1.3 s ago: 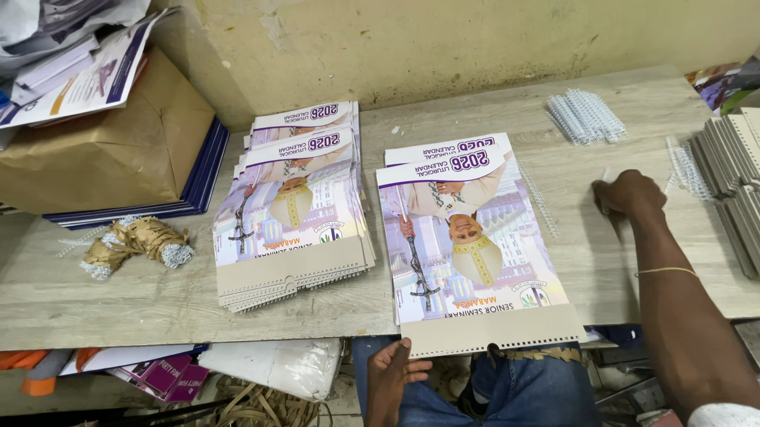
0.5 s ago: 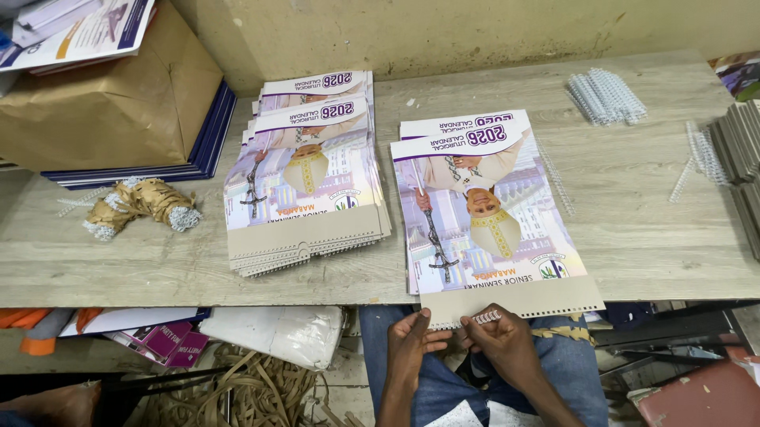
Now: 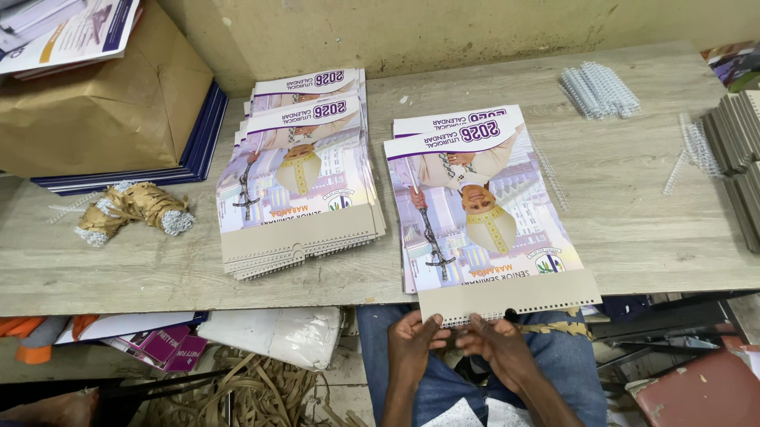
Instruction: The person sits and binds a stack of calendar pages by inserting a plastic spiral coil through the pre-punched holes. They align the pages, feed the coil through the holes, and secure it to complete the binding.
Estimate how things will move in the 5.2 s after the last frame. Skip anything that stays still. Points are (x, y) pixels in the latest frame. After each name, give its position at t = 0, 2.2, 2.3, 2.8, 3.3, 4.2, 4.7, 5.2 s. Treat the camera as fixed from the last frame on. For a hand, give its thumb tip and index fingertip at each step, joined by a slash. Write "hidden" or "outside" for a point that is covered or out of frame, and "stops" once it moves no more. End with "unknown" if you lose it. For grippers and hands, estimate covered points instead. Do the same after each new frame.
white binding coil: (463, 320) (445, 309) (442, 311) (440, 312) stops
white binding coil: (553, 183) (553, 183) (553, 183) (588, 175) (538, 306) (534, 308) (533, 303) (525, 307)
left hand: (439, 317)/(439, 318) (445, 307)/(455, 321) (439, 304)/(449, 317) (449, 307)/(453, 317) (481, 296)/(488, 309) (482, 297)/(498, 312) (502, 307)/(501, 313) (497, 306)/(497, 311)

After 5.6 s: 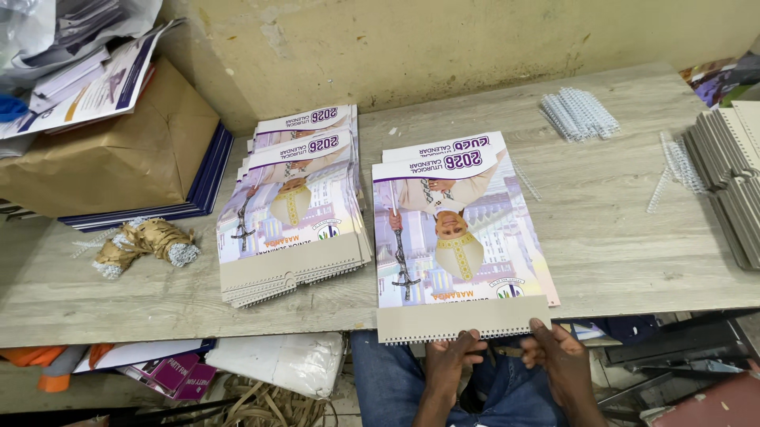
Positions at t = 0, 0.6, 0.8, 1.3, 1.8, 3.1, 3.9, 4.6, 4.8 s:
2026 calendar with cardboard header: (458, 241) (455, 240) (318, 187) (290, 202) (284, 206) stops
2026 calendar page set: hidden hidden (460, 221) (460, 221) (460, 221) (460, 259) (459, 259) (452, 252) (452, 251)
punched cardboard strip: hidden hidden hidden hidden hidden outside (682, 174) (472, 333) (472, 334)
white binding coil: (419, 339) (403, 345) (274, 303) (250, 273) stops
white binding coil: (511, 332) (512, 355) (382, 279) (327, 252) stops
left hand: (477, 330)/(480, 337) (399, 332)/(394, 345) (275, 296)/(278, 302) (253, 265)/(263, 288) (497, 313)/(487, 290) (409, 331)/(411, 329) (408, 330)/(412, 328) (391, 344)/(405, 342) (393, 346)/(403, 343)
right hand: (532, 322)/(533, 330) (510, 344)/(495, 373) (392, 271)/(380, 301) (331, 254)/(325, 270) (459, 375)/(454, 387) (758, 200)/outside (706, 213)/(726, 194) (527, 351)/(510, 322) (527, 351)/(510, 322)

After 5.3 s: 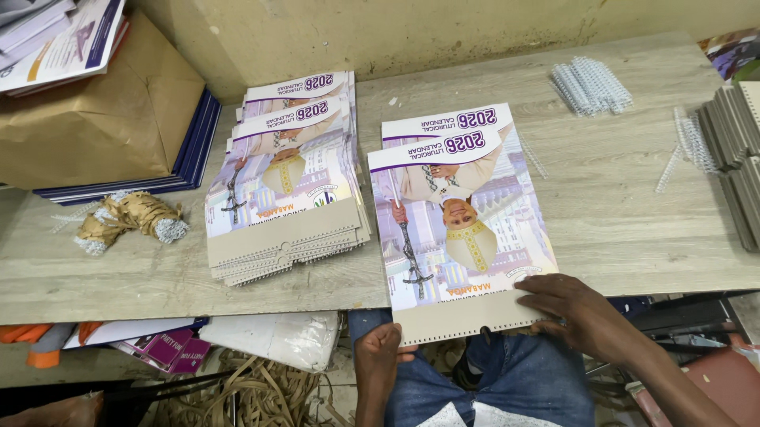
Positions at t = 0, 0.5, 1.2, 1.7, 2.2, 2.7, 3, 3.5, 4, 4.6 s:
2026 calendar page set: (461, 232) (461, 228) (469, 218) (470, 219) (471, 218) (472, 219) (467, 219) stops
punched cardboard strip: (479, 316) (477, 311) (496, 298) (497, 299) (497, 296) (498, 296) (495, 297) (491, 296) (487, 292) (481, 297)
white binding coil: (533, 160) (533, 160) (523, 234) (449, 327) (451, 325) (456, 324) (454, 323) (449, 323) (446, 319) (440, 324)
white binding coil: (667, 170) (667, 170) (667, 170) (667, 170) (667, 170) (667, 170) (667, 170) (667, 170) (658, 165) (542, 299)
left hand: (398, 326)/(400, 321) (398, 328)/(405, 327) (413, 315)/(418, 311) (412, 314)/(416, 312) (430, 327)/(424, 312) (432, 326)/(419, 309) (432, 325)/(422, 311) (429, 318)/(413, 309) (441, 321)/(444, 322) (449, 316)/(455, 326)
right hand: (531, 331)/(517, 303) (581, 223)/(575, 217) (512, 233)/(505, 226) (446, 338)/(432, 331) (452, 342)/(432, 331) (461, 321)/(463, 335) (476, 306)/(484, 338) (484, 308)/(491, 344) (632, 168)/(659, 188) (527, 300)/(518, 311)

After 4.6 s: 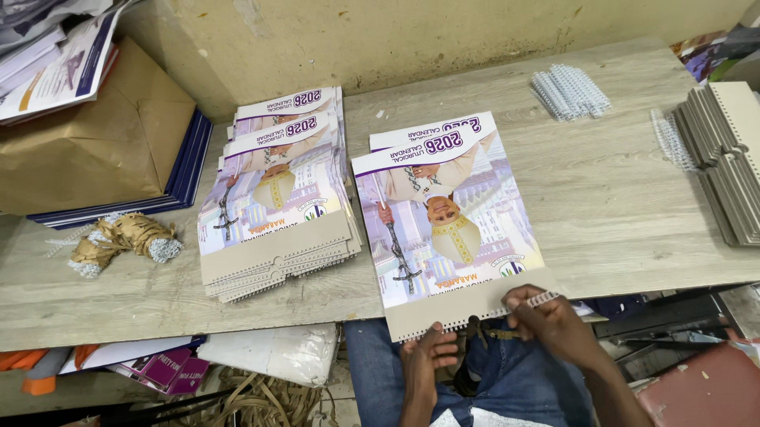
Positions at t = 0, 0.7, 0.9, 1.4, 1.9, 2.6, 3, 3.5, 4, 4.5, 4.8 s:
2026 calendar page set: (446, 228) (452, 231) (451, 230) (448, 232) (443, 235) (346, 182) (270, 202) (273, 208) stops
punched cardboard strip: (470, 304) (471, 307) (472, 307) (462, 309) (458, 310) (361, 289) (270, 257) stops
white binding coil: (431, 332) (430, 333) (431, 334) (419, 334) (415, 336) (303, 323) (231, 285) (238, 288) stops
white binding coil: (528, 304) (526, 327) (509, 320) (511, 318) (504, 319) (424, 302) (312, 257) stops
left hand: (439, 324)/(446, 334) (465, 315)/(479, 322) (468, 315)/(481, 321) (484, 321)/(487, 331) (478, 320)/(481, 325) (311, 313)/(308, 335) (239, 275)/(235, 284) (461, 295)/(448, 276) (489, 300)/(478, 289) (490, 294)/(479, 289) (487, 290)/(480, 288)
right hand: (513, 305)/(505, 316) (499, 327)/(497, 325) (497, 321)/(500, 318) (495, 315)/(492, 334) (527, 301)/(526, 325) (432, 292)/(427, 335) (308, 249)/(302, 268) (404, 372)/(400, 383) (472, 350)/(463, 357) (498, 324)/(485, 324) (516, 312)/(503, 313)

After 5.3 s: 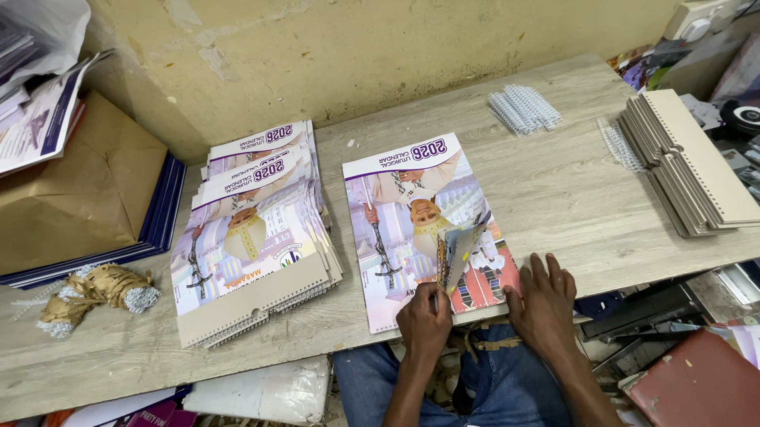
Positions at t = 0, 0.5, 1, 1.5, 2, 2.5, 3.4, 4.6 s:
2026 calendar page set: (427, 230) (429, 230) (427, 231) (428, 227) (430, 226) (437, 250) (441, 249) (441, 243)
punched cardboard strip: (701, 155) (701, 155) (701, 155) (701, 155) (701, 155) (701, 155) (521, 222) (448, 323)
left hand: (438, 292)/(439, 292) (436, 293)/(437, 275) (424, 295)/(418, 273) (418, 281)/(406, 277) (369, 351)/(417, 364) (387, 345)/(392, 339) (394, 338)/(399, 335) (387, 341)/(398, 341)
right hand: (508, 289)/(519, 270) (453, 301)/(452, 266) (453, 285)/(445, 288) (502, 278)/(514, 270) (493, 275)/(489, 262) (636, 229)/(647, 231) (577, 255)/(576, 212) (511, 327)/(499, 299)

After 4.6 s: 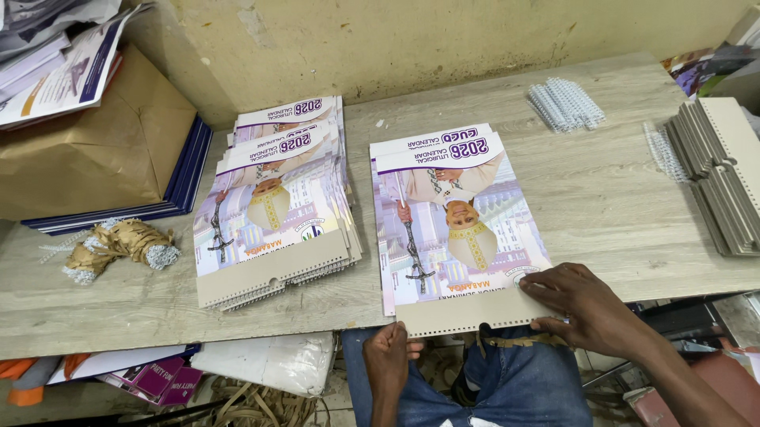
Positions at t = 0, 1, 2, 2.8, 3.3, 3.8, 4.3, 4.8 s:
white binding coil: hidden (575, 175) (578, 194) (578, 194) (578, 194) (578, 194) (579, 196) (478, 299)
small bunch of white binding coils: (666, 154) (574, 178) (604, 175) (587, 175) (619, 154) (617, 166) (624, 176) (624, 176)
right hand: (532, 324)/(521, 295) (572, 190)/(599, 187) (621, 187)/(621, 180) (600, 189)/(595, 185) (620, 161)/(622, 156) (630, 164)/(634, 162) (587, 192)/(601, 198) (473, 308)/(477, 328)

